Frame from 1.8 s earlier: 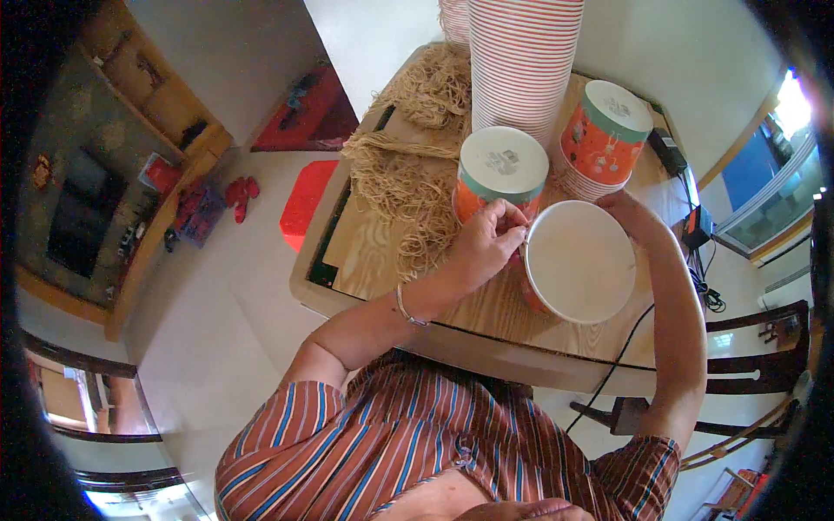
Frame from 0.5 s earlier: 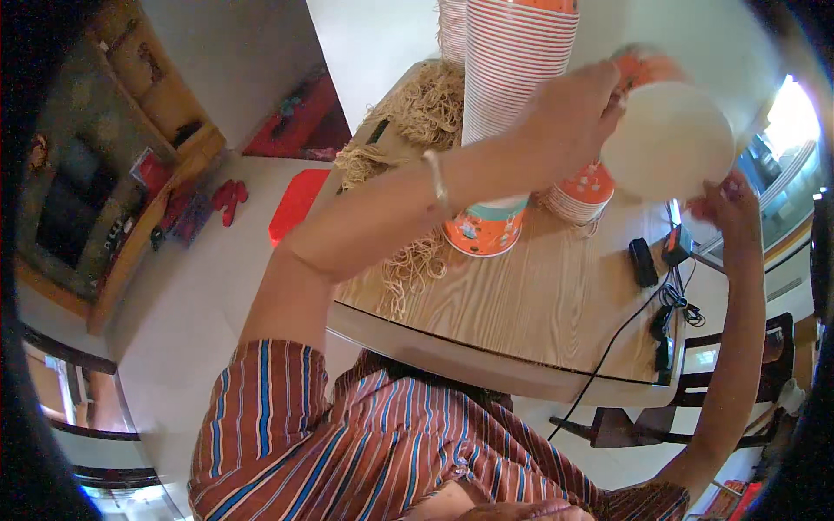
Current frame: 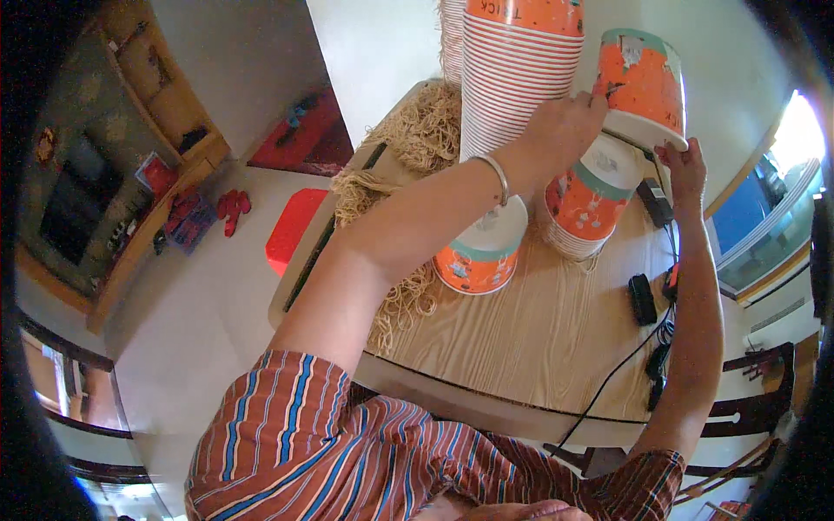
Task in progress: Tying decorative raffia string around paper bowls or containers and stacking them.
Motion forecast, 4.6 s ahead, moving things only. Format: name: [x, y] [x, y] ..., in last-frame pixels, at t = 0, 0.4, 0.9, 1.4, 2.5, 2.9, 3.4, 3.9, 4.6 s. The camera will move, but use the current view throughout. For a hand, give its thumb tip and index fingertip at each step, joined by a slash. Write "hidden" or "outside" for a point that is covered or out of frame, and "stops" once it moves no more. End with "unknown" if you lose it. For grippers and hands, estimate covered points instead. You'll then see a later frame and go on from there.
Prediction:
orange paper bucket with green band: [641, 89] [627, 112] [614, 141] [616, 154] [607, 177] [606, 178] [611, 178] [617, 174] [621, 180]
left hand: [583, 125]/[585, 110] [574, 151]/[579, 140] [565, 179]/[568, 170] [561, 188]/[564, 183] [553, 198]/[555, 194] [560, 194]/[550, 171] [601, 190]/[588, 149] [606, 185]/[584, 134] [583, 191]/[571, 164]
right hand: [666, 141]/[670, 148] [646, 161]/[649, 156] [638, 181]/[641, 165] [648, 198]/[640, 190] [632, 206]/[627, 201] [632, 208]/[626, 202] [632, 208]/[627, 201] [632, 213]/[627, 202] [642, 202]/[635, 196]

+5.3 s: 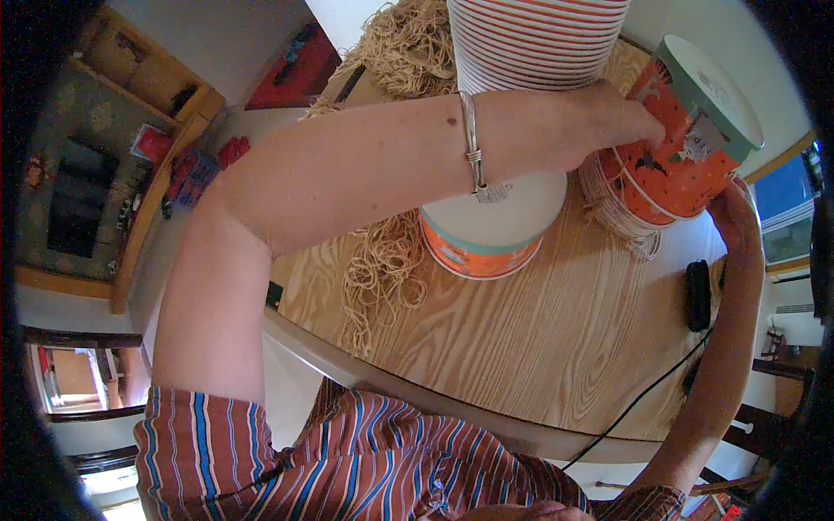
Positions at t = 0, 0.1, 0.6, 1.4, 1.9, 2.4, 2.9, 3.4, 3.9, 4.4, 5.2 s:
orange paper bucket with green band: [687, 133] [686, 130] [685, 122] [687, 119] [686, 107] [687, 122] [699, 116] [715, 140] [709, 129] [703, 124] [733, 108]
short stack of orange paper buckets with strings: [628, 208] [626, 208] [632, 208] [629, 203] [622, 193] [614, 201] [627, 210] [630, 217] [616, 221] [609, 214] [631, 222]
left hand: [657, 146]/[655, 149] [655, 142]/[655, 149] [654, 141]/[653, 149] [657, 134]/[651, 148] [662, 131]/[645, 136] [652, 141]/[635, 130] [678, 150]/[647, 110] [685, 147]/[649, 106] [669, 148]/[652, 114] [658, 146]/[654, 123] [679, 141]/[655, 111]
right hand: [718, 166]/[706, 158] [717, 165]/[706, 157] [714, 166]/[700, 155] [714, 166]/[703, 160] [712, 174]/[705, 156] [708, 180]/[700, 168] [719, 187]/[711, 168] [730, 210]/[729, 192] [724, 193]/[717, 173] [718, 196]/[714, 179] [733, 206]/[737, 188]

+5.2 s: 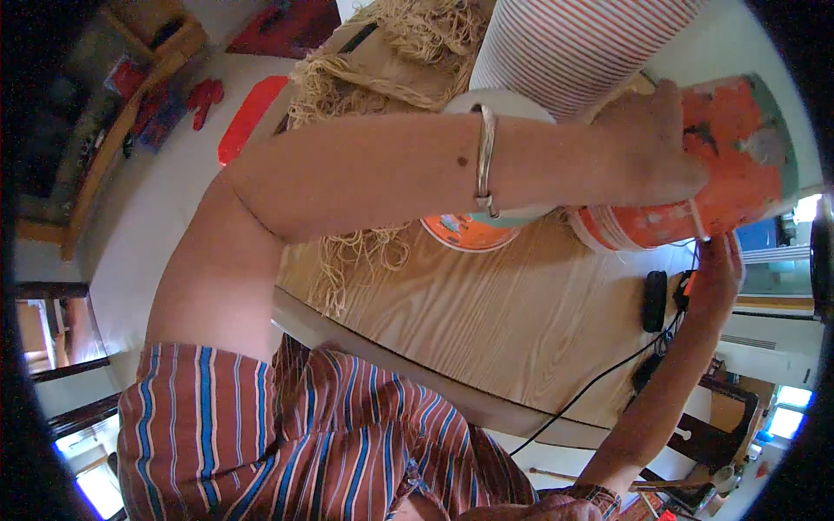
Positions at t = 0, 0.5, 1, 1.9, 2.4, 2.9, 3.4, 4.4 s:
orange paper bucket with green band: [732, 154] [729, 138] [711, 143] [708, 133] [706, 136] [696, 132] [686, 129] [657, 152]
short stack of orange paper buckets with strings: [632, 225] [624, 216] [615, 213] stops
left hand: [682, 167]/[664, 135] [676, 155]/[661, 121] [658, 148]/[639, 102] [651, 142]/[640, 102] [644, 139]/[630, 89] [630, 128]/[630, 96] [603, 121]/[612, 106] [543, 263]/[541, 201]
right hand: [708, 234]/[715, 219] [714, 224]/[716, 211] [699, 216]/[698, 203] [701, 226]/[696, 210] [699, 222]/[692, 208] [696, 218]/[690, 202] [696, 213]/[690, 194] [687, 208]/[681, 183]

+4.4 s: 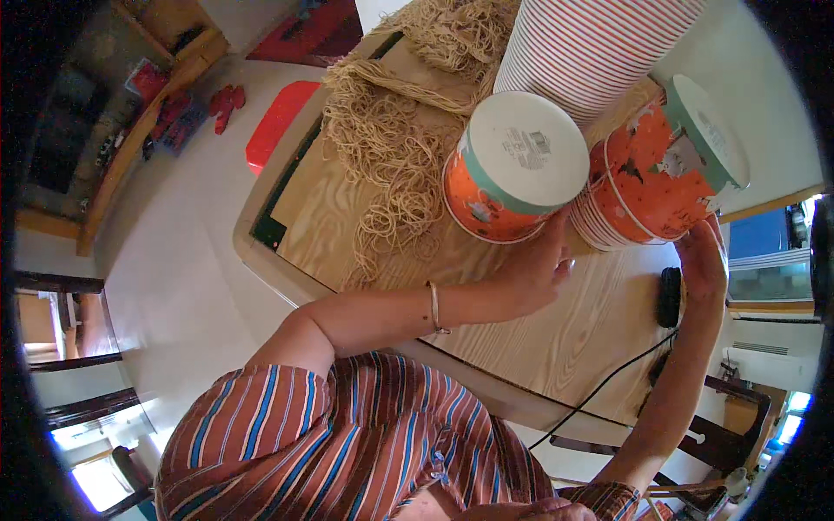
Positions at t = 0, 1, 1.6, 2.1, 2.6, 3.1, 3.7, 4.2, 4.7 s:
orange paper bucket with green band: [513, 167] [513, 167] [513, 167] [513, 167] [503, 157] [495, 150] stops
left hand: [565, 265]/[565, 206] [575, 258]/[576, 186] [576, 263]/[581, 210] [586, 225]/[575, 214] [589, 216]/[582, 213] [575, 201]/[571, 201] [581, 198]/[577, 188] [580, 198]/[581, 187] [581, 193]/[580, 176]
right hand: [700, 216]/[694, 193] [691, 219]/[689, 203] [689, 219]/[687, 207] [688, 222]/[685, 208] [687, 218]/[682, 205] [687, 215]/[681, 206] [684, 219]/[677, 217] [684, 226]/[678, 225] [679, 225]/[672, 224]

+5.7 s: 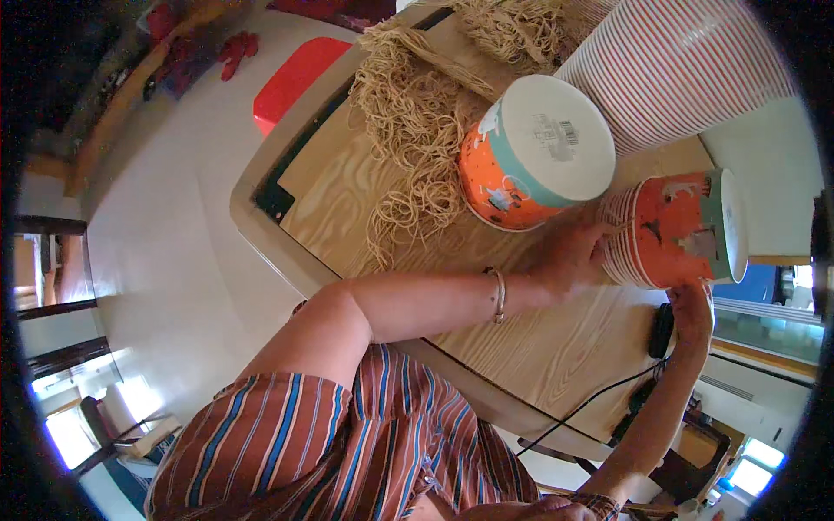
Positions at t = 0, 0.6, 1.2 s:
left hand: [601, 255]/[613, 233] [611, 276]/[621, 245] [625, 271]/[626, 234]

